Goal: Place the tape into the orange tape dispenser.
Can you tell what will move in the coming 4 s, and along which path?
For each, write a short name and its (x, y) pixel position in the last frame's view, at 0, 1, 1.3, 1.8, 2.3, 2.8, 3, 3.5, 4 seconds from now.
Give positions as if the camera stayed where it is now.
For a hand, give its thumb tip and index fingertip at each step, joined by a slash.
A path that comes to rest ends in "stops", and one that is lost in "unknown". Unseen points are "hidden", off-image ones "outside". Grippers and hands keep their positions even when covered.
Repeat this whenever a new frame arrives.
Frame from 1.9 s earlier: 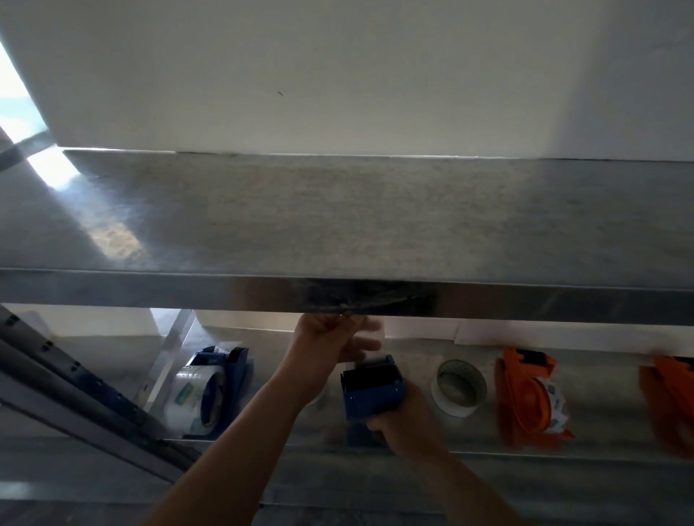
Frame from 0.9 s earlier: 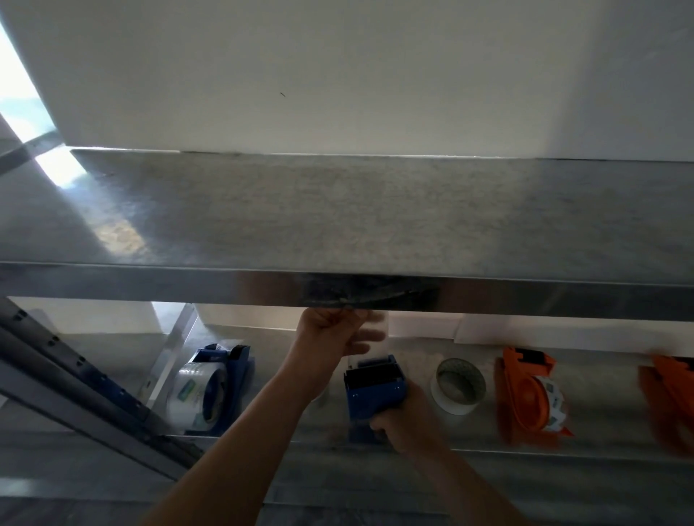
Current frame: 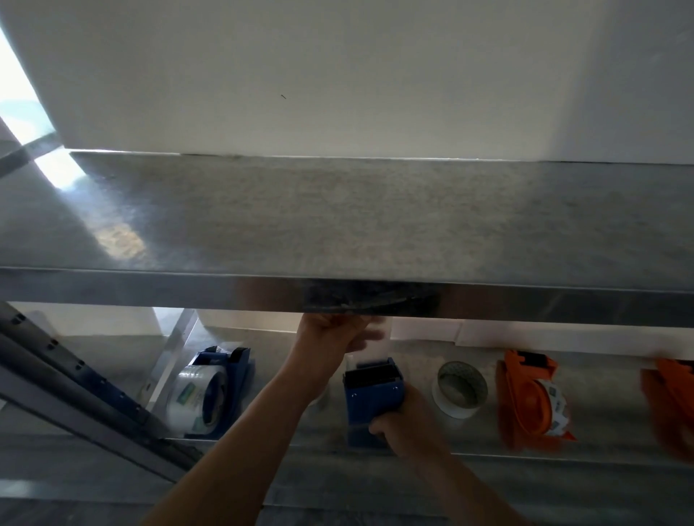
blue tape dispenser with tape: (374, 392) (373, 390) (372, 382) (372, 381) (378, 378) (380, 373) (376, 372) (375, 369) (376, 387)
left hand: (366, 311)/(374, 307) (375, 329)/(385, 323) (374, 352)/(382, 349) (373, 353)/(382, 346) (358, 336)/(348, 307) (358, 346)/(368, 349) (355, 347)/(362, 350) (364, 344)/(358, 356) (362, 380)/(369, 373)
right hand: (372, 433)/(365, 398) (363, 423)/(363, 401) (368, 406)/(363, 388) (381, 349)/(370, 361) (393, 349)/(384, 366) (411, 347)/(387, 362) (407, 343)/(405, 339) (382, 368)/(390, 338) (384, 387)/(378, 370)

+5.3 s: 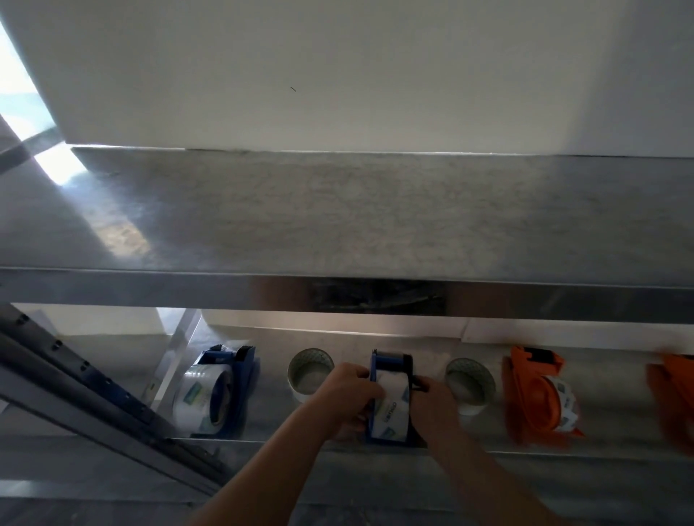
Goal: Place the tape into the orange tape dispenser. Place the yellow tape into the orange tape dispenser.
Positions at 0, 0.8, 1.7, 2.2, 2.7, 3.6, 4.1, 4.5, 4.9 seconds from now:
orange tape dispenser: (540, 393) (540, 393) (540, 393) (540, 393) (540, 393) (540, 393) (553, 395) (550, 410) (550, 411)
thin printed tape roll: (565, 403) (565, 403) (565, 403) (565, 403) (565, 403) (565, 403) (565, 403) (568, 382) (550, 386)
left hand: (381, 391)/(384, 390) (380, 359)/(380, 372) (391, 331)/(416, 336) (545, 380)/(552, 382) (578, 387)/(584, 398) (583, 378)/(604, 403) (587, 385)/(608, 405) (598, 346)/(583, 359) (574, 355)/(576, 369)
right hand: (407, 390)/(400, 389) (424, 366)/(418, 359) (470, 372)/(455, 391) (619, 406)/(592, 417) (658, 419)/(626, 422) (622, 407)/(612, 410) (585, 423)/(577, 434) (589, 442)/(587, 458) (586, 444)/(576, 450)

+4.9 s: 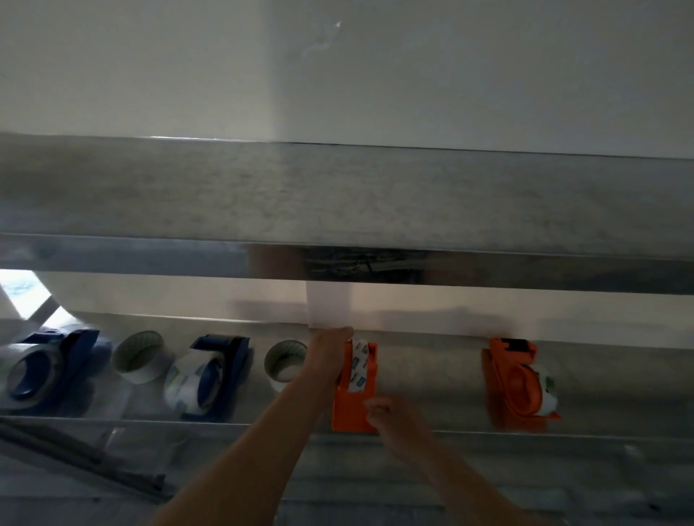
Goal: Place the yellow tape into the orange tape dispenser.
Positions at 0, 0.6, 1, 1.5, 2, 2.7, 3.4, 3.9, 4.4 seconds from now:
orange tape dispenser: (356, 388) (359, 390) (359, 389) (372, 389) (362, 385) stops
thin printed tape roll: (359, 364) (359, 366) (362, 365) (388, 364) (418, 383) stops
left hand: (354, 332)/(354, 344) (351, 332)/(354, 344) (352, 333)/(354, 345) (364, 351)/(361, 335) (355, 345)/(355, 331) (353, 339)/(339, 331) (381, 346)/(378, 327) (480, 383)/(475, 364) (578, 423)/(557, 395)
right hand: (373, 417)/(369, 423) (360, 349)/(352, 353) (363, 354)/(358, 366) (391, 358)/(384, 372) (417, 405)/(409, 397) (399, 371)/(402, 356) (428, 365)/(427, 357) (527, 401)/(515, 384) (638, 436)/(612, 419)

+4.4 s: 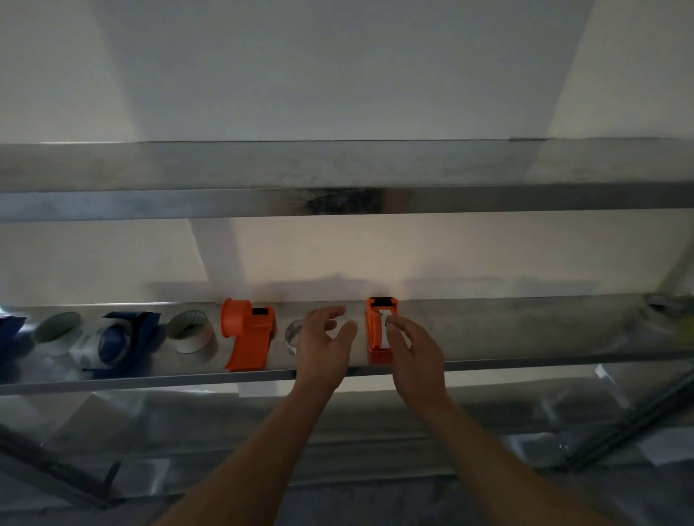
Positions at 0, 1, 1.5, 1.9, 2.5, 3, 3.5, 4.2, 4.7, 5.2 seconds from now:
clear tape roll with green label: (661, 311) (661, 311) (661, 311) (661, 311) (661, 311) (659, 308) (650, 314) (609, 279) (586, 283) (537, 293)
left hand: (351, 319)/(344, 305) (574, 327)/(569, 313) outside/(686, 304) (693, 297)/(680, 287) (669, 272)/(659, 263) (654, 268)/(645, 259) (642, 270)/(631, 263) (631, 272)/(634, 272) (601, 268)/(599, 270) (550, 280)/(561, 279)
right hand: (392, 325)/(385, 319) (653, 357)/(644, 347) outside outside outside (677, 314)/(665, 296) (668, 319)/(654, 315) (639, 264)/(630, 266) (620, 278)/(617, 271) (568, 293)/(560, 289)

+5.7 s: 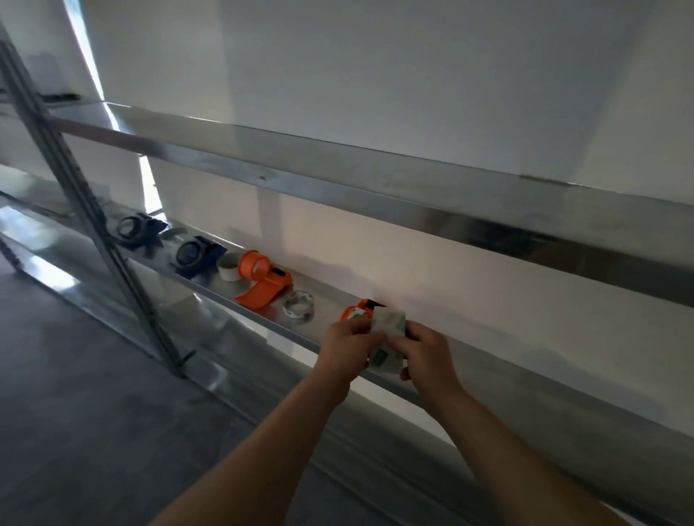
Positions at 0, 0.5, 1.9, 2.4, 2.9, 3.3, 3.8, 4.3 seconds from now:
orange tape dispenser: (264, 282) (264, 282) (265, 285) (267, 288) (274, 296) (272, 296) (270, 304) (281, 300)
clear tape roll with green label: (386, 337) (289, 312) (274, 265) (276, 269) (274, 265) (262, 269) (256, 269) (256, 280)
left hand: (384, 333)/(385, 326) (283, 304)/(288, 301) (237, 242)/(240, 243) (238, 240)/(240, 242) (245, 254)/(251, 254) (242, 256)/(245, 252) (252, 245)/(248, 256) (249, 271)/(246, 269)
right hand: (387, 334)/(381, 330) (281, 312)/(276, 304) (273, 250)/(266, 262) (277, 251)/(271, 261) (275, 254)/(265, 258) (264, 252)/(257, 255) (268, 249)/(254, 259) (252, 276)/(248, 279)

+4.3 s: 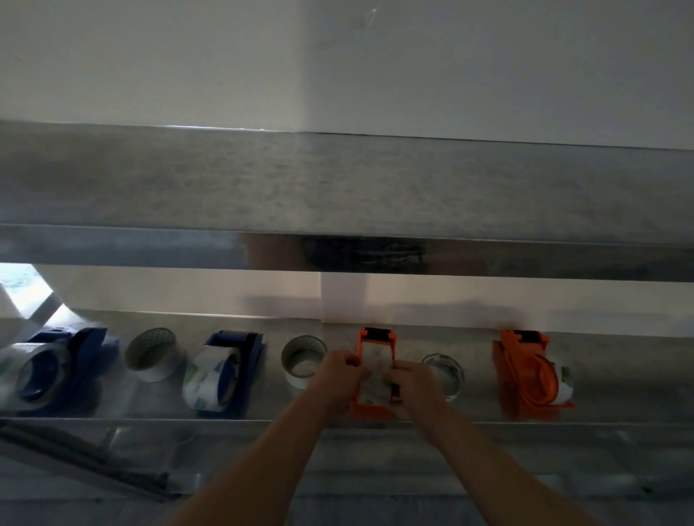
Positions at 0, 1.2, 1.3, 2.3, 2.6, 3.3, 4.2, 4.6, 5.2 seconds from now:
orange tape dispenser: (375, 371) (381, 365) (381, 365) (394, 341) (421, 348) (421, 357) (422, 347) (415, 346) (407, 345)
clear tape roll with green label: (375, 375) (379, 378) (379, 378) (359, 355) (373, 350) (399, 326) (407, 317) (403, 314) (397, 314)
left hand: (373, 371)/(374, 373) (374, 365)/(377, 373) (375, 359)/(376, 377) (336, 326)/(348, 333) (362, 313)/(375, 330) (383, 310)/(385, 315) (391, 281)/(405, 296) (386, 280)/(397, 289) (390, 276)/(398, 285)
right hand: (381, 377)/(376, 383) (384, 349)/(377, 371) (383, 344)/(378, 373) (404, 345)/(395, 347) (408, 374)/(383, 340) (399, 379)/(411, 348) (406, 384)/(403, 340) (403, 381)/(398, 341) (395, 377)/(396, 340)

